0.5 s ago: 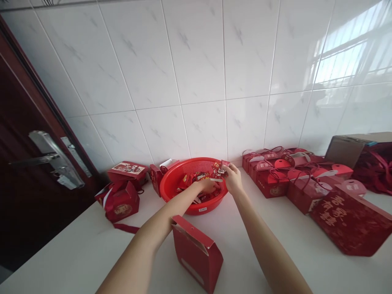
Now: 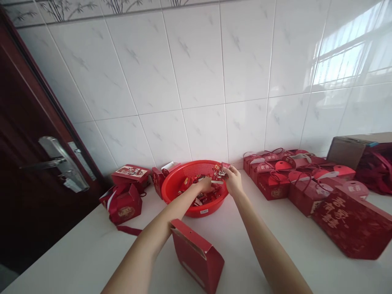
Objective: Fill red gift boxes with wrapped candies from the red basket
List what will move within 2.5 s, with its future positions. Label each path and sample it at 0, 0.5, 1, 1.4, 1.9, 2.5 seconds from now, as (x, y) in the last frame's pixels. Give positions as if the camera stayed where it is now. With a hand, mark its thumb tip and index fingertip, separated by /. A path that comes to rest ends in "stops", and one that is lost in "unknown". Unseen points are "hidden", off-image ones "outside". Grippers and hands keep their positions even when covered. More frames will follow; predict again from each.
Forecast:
red gift box with window: (197, 256) (197, 256) (197, 256) (197, 256) (199, 254) (200, 248)
bunch of wrapped candies: (219, 173) (219, 173) (213, 168) (203, 177) (204, 180) (202, 185)
red wrapped candy: hidden hidden (185, 181) (170, 246) (186, 225) (187, 209)
right hand: (222, 167)/(224, 168) (222, 167)/(224, 168) (216, 161)/(218, 161) (209, 168)/(211, 165) (209, 171)/(212, 167) (202, 176)/(206, 178)

